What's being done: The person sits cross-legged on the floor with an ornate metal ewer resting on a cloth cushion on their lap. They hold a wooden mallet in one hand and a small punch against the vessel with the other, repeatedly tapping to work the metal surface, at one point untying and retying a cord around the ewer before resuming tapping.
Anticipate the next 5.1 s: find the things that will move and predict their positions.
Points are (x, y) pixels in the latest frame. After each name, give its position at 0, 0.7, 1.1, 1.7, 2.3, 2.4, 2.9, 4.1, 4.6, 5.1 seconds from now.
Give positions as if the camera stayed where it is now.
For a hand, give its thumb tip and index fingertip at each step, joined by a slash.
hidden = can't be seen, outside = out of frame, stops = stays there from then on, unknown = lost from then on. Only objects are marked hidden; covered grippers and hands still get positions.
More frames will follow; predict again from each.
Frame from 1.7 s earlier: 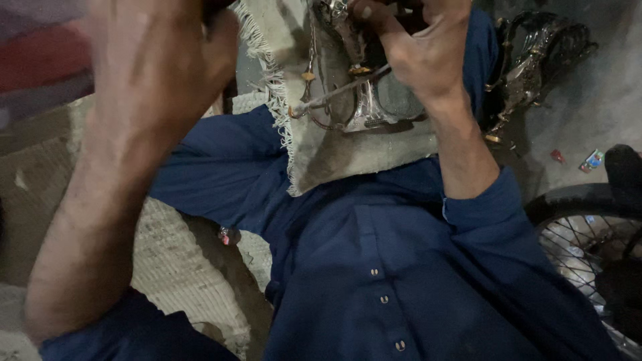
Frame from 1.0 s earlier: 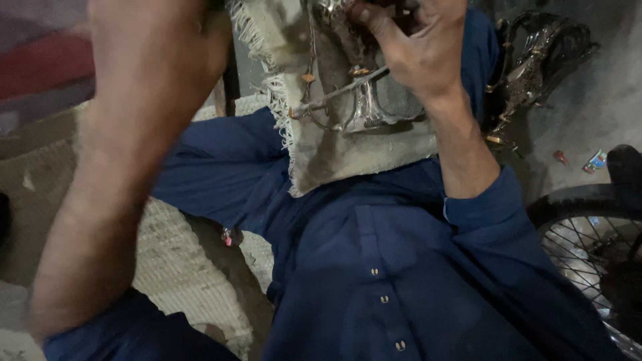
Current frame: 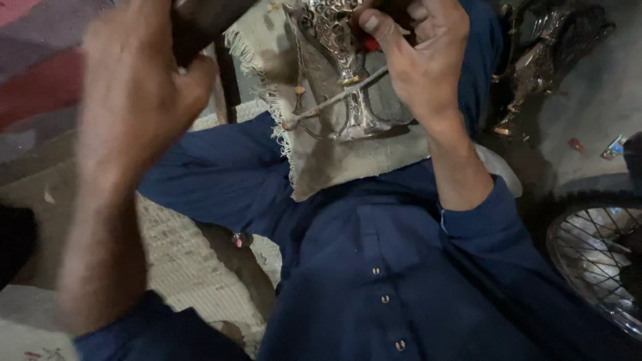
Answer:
dark wooden mallet stick: (206, 20) outside outside outside outside outside outside (124, 124) (207, 113) (227, 96)
left hand: (185, 51)/(179, 12) outside (173, 3)/(170, 4) outside outside outside outside (232, 97)/(181, 77) (268, 143)/(226, 122) (265, 132)/(220, 109)
right hand: (366, 19)/(376, 6) (365, 15)/(369, 6) (374, 5)/outside (365, 5)/outside (362, 5)/outside (363, 3)/outside (360, 4)/outside outside outside (356, 6)/(331, 9)

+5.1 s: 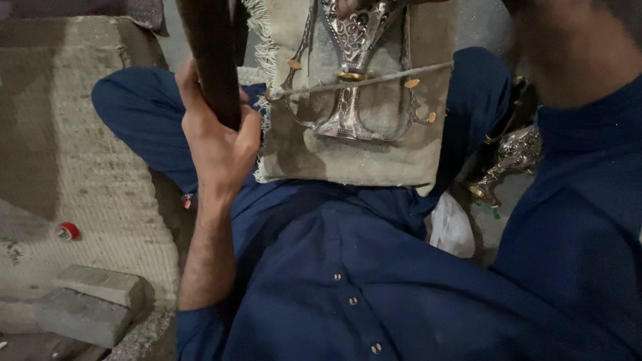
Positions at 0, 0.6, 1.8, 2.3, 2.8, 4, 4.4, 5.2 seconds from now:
dark wooden mallet stick: (214, 50) (201, 43) (230, 24) (206, 15) (246, 12) (165, 9) (111, 64) outside
left hand: (242, 104)/(200, 59) (249, 81)/(199, 25) (223, 66)/(190, 1) (224, 62)/(171, 2) (219, 65)/outside (206, 53)/(156, 5) (233, 66)/(143, 11) outside
right hand: (373, 18)/(350, 11) (380, 15)/(354, 11) outside outside (360, 5)/outside unknown

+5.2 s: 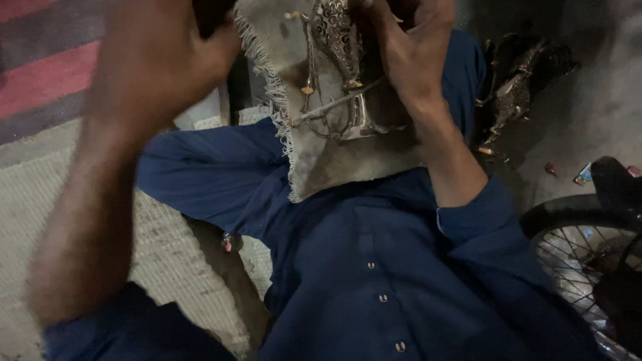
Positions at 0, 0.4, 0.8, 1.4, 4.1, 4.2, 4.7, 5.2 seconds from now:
dark wooden mallet stick: (214, 14) hidden hidden hidden (199, 15) (197, 34) (213, 129) (223, 79)
left hand: (219, 31)/outside outside/(188, 7) outside/(186, 1) outside (204, 65)/(178, 0) (225, 101)/(197, 55) (252, 159)/(224, 128) (244, 113)/(218, 81)
right hand: outside outside outside outside outside outside/(440, 5) (373, 26)/(372, 23) (370, 47)/(377, 36)

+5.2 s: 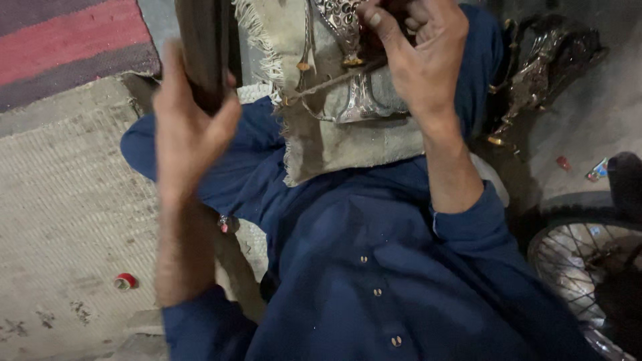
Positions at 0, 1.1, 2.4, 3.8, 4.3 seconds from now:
dark wooden mallet stick: (204, 48) hidden outside hidden outside
right hand: (371, 14)/(379, 1) (369, 14)/outside (373, 12)/outside (366, 12)/outside (389, 0)/outside

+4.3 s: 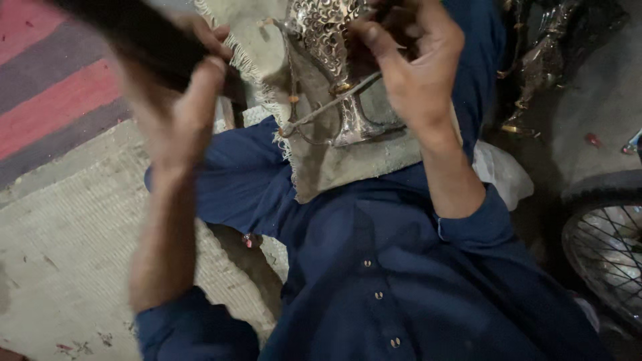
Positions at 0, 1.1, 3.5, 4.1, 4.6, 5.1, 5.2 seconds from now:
dark wooden mallet stick: (145, 38) hidden hidden (260, 186) (287, 220) (297, 222) (293, 238)
small dark metal punch: (379, 14) (370, 16) (386, 13) hidden hidden hidden outside
left hand: (213, 55)/(170, 15) (184, 16)/(177, 2) (168, 21)/(169, 13) (271, 209)/(258, 194) (299, 223)/(286, 198) (299, 232)/(288, 204) (287, 223)/(276, 201)
right hand: (367, 24)/(374, 8) (352, 30)/(361, 16) (373, 16)/(378, 2) (347, 50)/(365, 4) (325, 16)/outside unknown

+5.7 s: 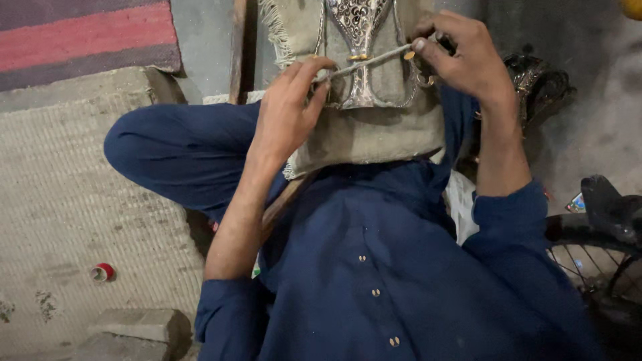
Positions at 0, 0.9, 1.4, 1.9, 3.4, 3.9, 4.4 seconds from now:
small dark metal punch: (445, 43) (444, 12) (443, 9) (455, 49) (539, 41) hidden hidden
grey cord: (369, 62) (360, 31) (349, 26) hidden (389, 22) (397, 36) (404, 50)
left hand: (324, 86)/(326, 64) (303, 63)/(301, 50) (278, 57)/(279, 54) (260, 5)/(263, 6) outside outside (254, 17)/outside
right hand: (416, 43)/(417, 36) (415, 3)/(422, 10) (413, 7)/(414, 10) (432, 35)/(429, 26) (482, 42)/(481, 45) unknown

